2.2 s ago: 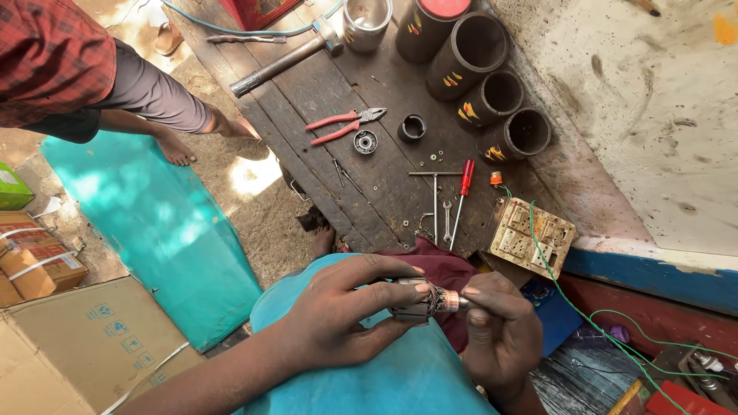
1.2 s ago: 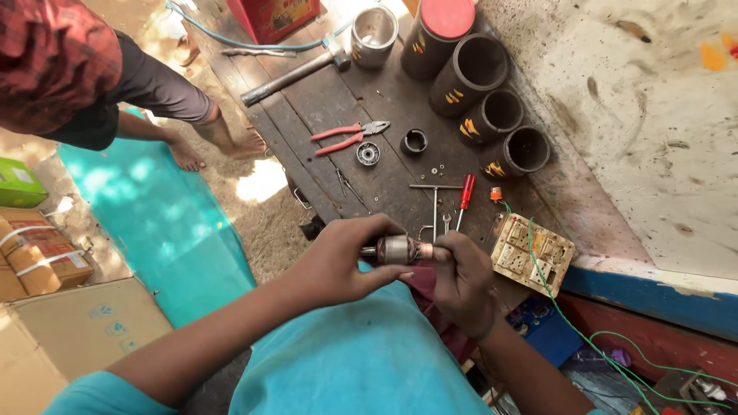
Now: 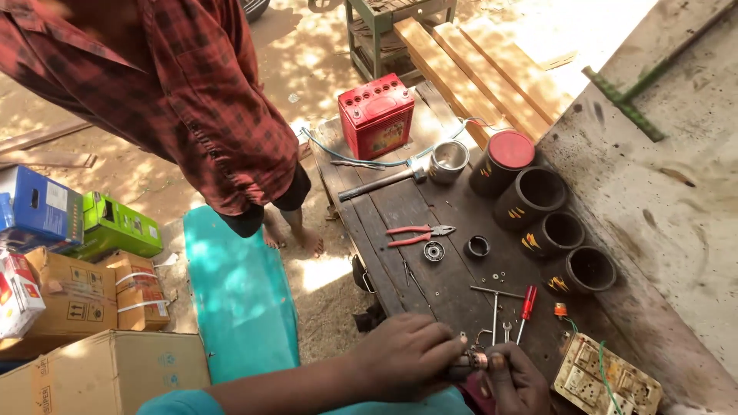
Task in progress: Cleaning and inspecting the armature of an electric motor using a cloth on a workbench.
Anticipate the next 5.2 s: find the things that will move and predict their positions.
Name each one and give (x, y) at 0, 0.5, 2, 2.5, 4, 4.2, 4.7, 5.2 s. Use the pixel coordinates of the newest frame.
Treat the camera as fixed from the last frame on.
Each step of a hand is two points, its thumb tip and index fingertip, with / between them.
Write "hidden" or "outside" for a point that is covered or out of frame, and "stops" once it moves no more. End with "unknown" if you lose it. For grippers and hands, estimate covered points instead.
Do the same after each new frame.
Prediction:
motor armature with copper commutator: (461, 362) (483, 376) hidden (449, 406) (440, 374) (442, 369) (446, 365) (458, 331)
left hand: (465, 385)/(452, 347) (491, 390)/(485, 371) (445, 383)/outside (438, 374)/outside (452, 414)/(453, 352) (452, 410)/(452, 349) (458, 391)/(448, 347) (443, 353)/(450, 318)
right hand: (495, 361)/(489, 366) (531, 380)/(522, 375) (538, 342)/(525, 339) outside/(546, 404) (490, 374)/(504, 355) (522, 368)/(535, 344) (492, 379)/(502, 359) (480, 337)/(480, 334)

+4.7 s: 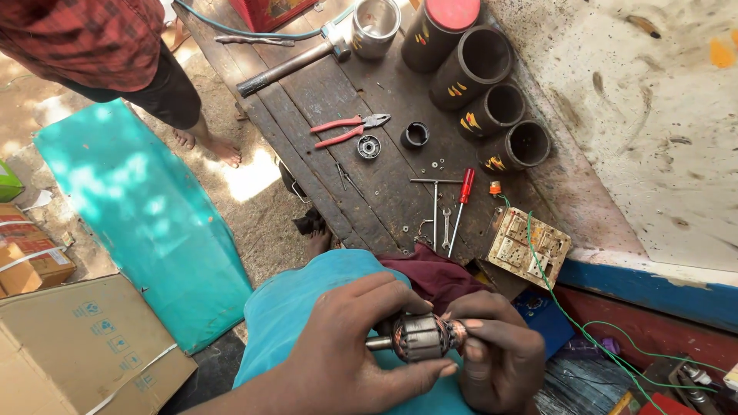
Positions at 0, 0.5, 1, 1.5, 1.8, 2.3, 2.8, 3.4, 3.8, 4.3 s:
motor armature with copper commutator: (422, 338) (427, 280) (407, 275) (412, 281) (417, 285) (414, 279) (403, 311) (412, 322) (405, 288) (404, 280)
small piece of sandpaper: hidden hidden (439, 259) hidden hidden hidden (475, 282) hidden hidden hidden
left hand: (442, 374)/(423, 320) (415, 315)/(419, 279) (415, 296)/(401, 268) (426, 301)/(401, 282) (419, 311)/(408, 275) (431, 297)/(405, 266) (413, 335)/(405, 295) (432, 355)/(408, 308) (411, 310)/(402, 278) (418, 301)/(401, 280)
right hand: (473, 340)/(482, 314) (450, 277)/(450, 272) (437, 265)/(434, 261) (445, 285)/(447, 277) (444, 273)/(440, 270) (445, 276)/(447, 272) (492, 269)/(485, 263) (448, 328)/(453, 305) (438, 273)/(434, 265) (437, 285)/(439, 275)

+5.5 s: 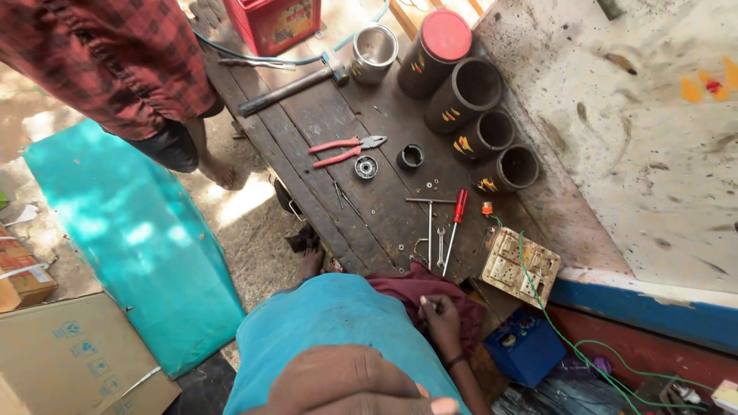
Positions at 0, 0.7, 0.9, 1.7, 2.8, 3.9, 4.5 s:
motor armature with copper commutator: hidden (393, 385) (389, 375) (407, 305) (447, 246) (396, 169) (389, 178)
left hand: outside/(425, 400) outside/(391, 352) outside/(387, 339) (416, 313)/(400, 297) (465, 243)/(453, 235) (397, 176)/(378, 171) (235, 272)/(223, 278)
right hand: (422, 299)/(424, 302) (437, 292)/(445, 269) (433, 359)/(445, 306) (414, 323)/(426, 287) (462, 254)/(478, 230) (460, 257)/(451, 246) (405, 290)/(427, 281)

